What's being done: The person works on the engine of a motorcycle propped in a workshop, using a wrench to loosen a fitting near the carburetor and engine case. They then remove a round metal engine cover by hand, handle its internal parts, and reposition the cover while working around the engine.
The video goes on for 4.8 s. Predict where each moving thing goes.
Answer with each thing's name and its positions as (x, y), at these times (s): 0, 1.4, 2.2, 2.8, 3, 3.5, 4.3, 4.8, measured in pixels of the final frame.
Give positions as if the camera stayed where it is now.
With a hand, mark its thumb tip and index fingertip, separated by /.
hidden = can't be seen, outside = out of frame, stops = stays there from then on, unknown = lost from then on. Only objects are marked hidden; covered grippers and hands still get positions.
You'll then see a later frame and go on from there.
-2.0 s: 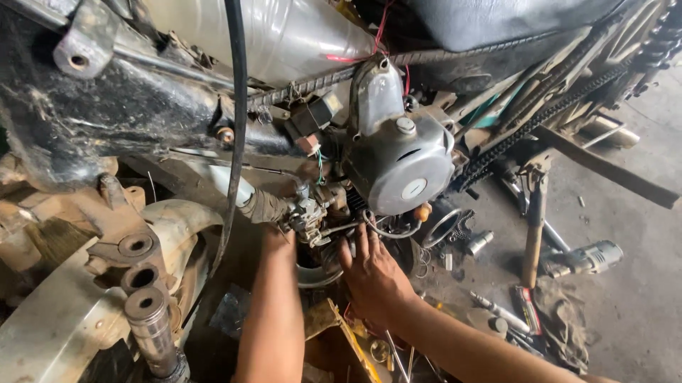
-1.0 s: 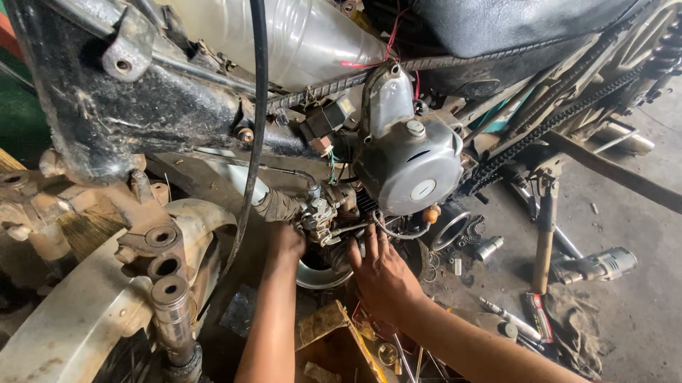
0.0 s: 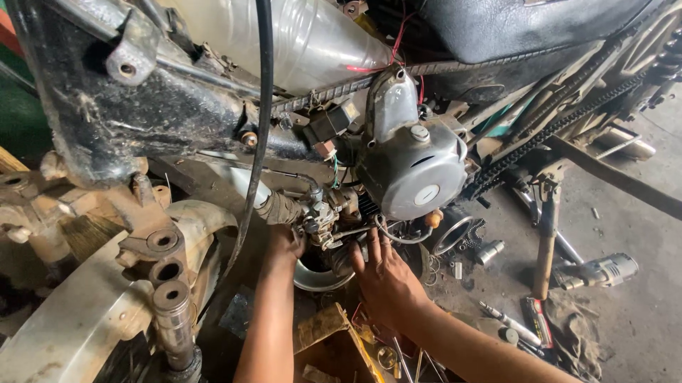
left hand: (293, 231)/(296, 208) (302, 256)/(304, 219) (296, 243)/(293, 194) (296, 227)/(294, 197) (297, 229)/(293, 196) (302, 237)/(297, 195) (286, 204)/(294, 195) (279, 196)/(290, 182)

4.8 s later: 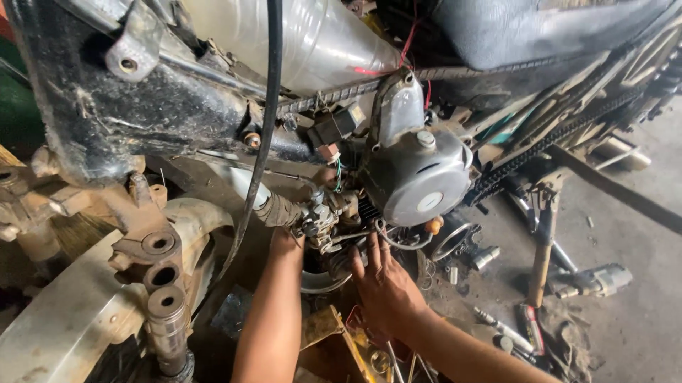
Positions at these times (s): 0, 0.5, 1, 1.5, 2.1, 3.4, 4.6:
left hand: (283, 196)/(295, 183) (290, 208)/(296, 198) (292, 204)/(299, 195) (298, 208)/(293, 189) (278, 203)/(292, 190) (297, 207)/(299, 199) (297, 201)/(304, 195)

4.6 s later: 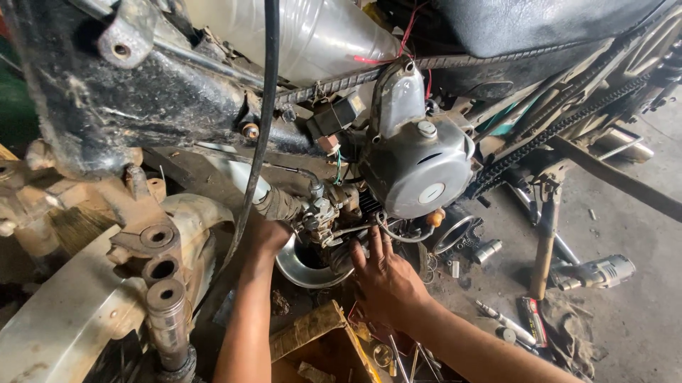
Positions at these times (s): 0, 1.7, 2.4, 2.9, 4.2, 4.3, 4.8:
left hand: (291, 194)/(298, 187) (287, 213)/(285, 214) (281, 155)/(284, 158) (277, 209)/(280, 203) (270, 183)/(278, 184) (271, 176)/(279, 176) (262, 168)/(268, 169)

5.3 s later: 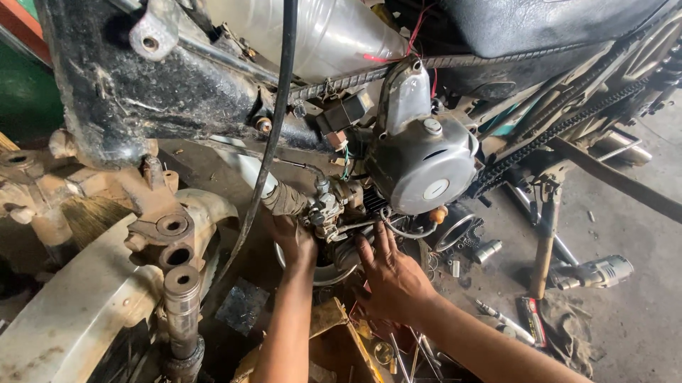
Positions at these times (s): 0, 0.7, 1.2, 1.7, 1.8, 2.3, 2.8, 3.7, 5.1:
small metal wrench: hidden hidden hidden hidden hidden hidden hidden (300, 268) outside
left hand: (269, 211)/(273, 196) (279, 202)/(281, 191) (284, 191)/(284, 184) (276, 182)/(284, 178) (277, 182)/(284, 179) (278, 193)/(285, 197) (268, 194)/(276, 202) (290, 237)/(293, 242) outside
right hand: (355, 291)/(363, 235) (356, 292)/(363, 235) (354, 293)/(363, 236) (354, 291)/(367, 236) (353, 290)/(367, 236) (353, 287)/(366, 232) (372, 270)/(363, 243) (347, 250)/(354, 256) (356, 376)/(363, 362)

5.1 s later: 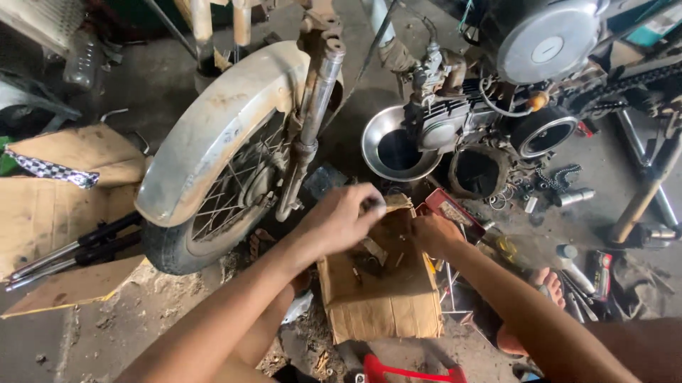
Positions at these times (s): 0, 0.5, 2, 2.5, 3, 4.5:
round silver engine cover: (541, 37) (541, 37) (531, 13) (518, 11) (525, 4) (527, 12)
left hand: (384, 211)/(379, 206) (358, 216)/(360, 209) (412, 173)/(413, 162) outside outside outside
right hand: (409, 240)/(417, 234) (390, 227)/(398, 218) (493, 63)/outside (507, 65)/outside (547, 51)/outside (633, 28)/outside

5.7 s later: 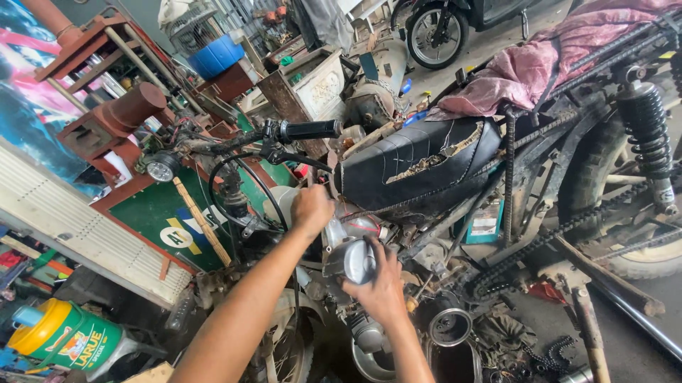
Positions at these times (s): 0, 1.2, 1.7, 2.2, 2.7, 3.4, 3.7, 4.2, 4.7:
round silver engine cover: (350, 259) (367, 262) (366, 263) (365, 250) (378, 265) (428, 272) (424, 282) (455, 315) (463, 321)
left hand: (328, 204)/(323, 202) (333, 223)/(333, 217) (340, 212)/(338, 207) (347, 200)/(345, 191) (341, 199)/(340, 199) (356, 259)/(358, 257) (426, 304)/(424, 294) (452, 345)/(450, 332) (430, 343)/(422, 326)
right hand: (344, 285)/(371, 235) (380, 268)/(385, 240) (360, 281)/(381, 236) (354, 286)/(375, 229) (381, 286)/(392, 237) (450, 277)/(444, 249) (445, 296)/(448, 262) (460, 279)/(463, 299) (467, 294)/(470, 294)

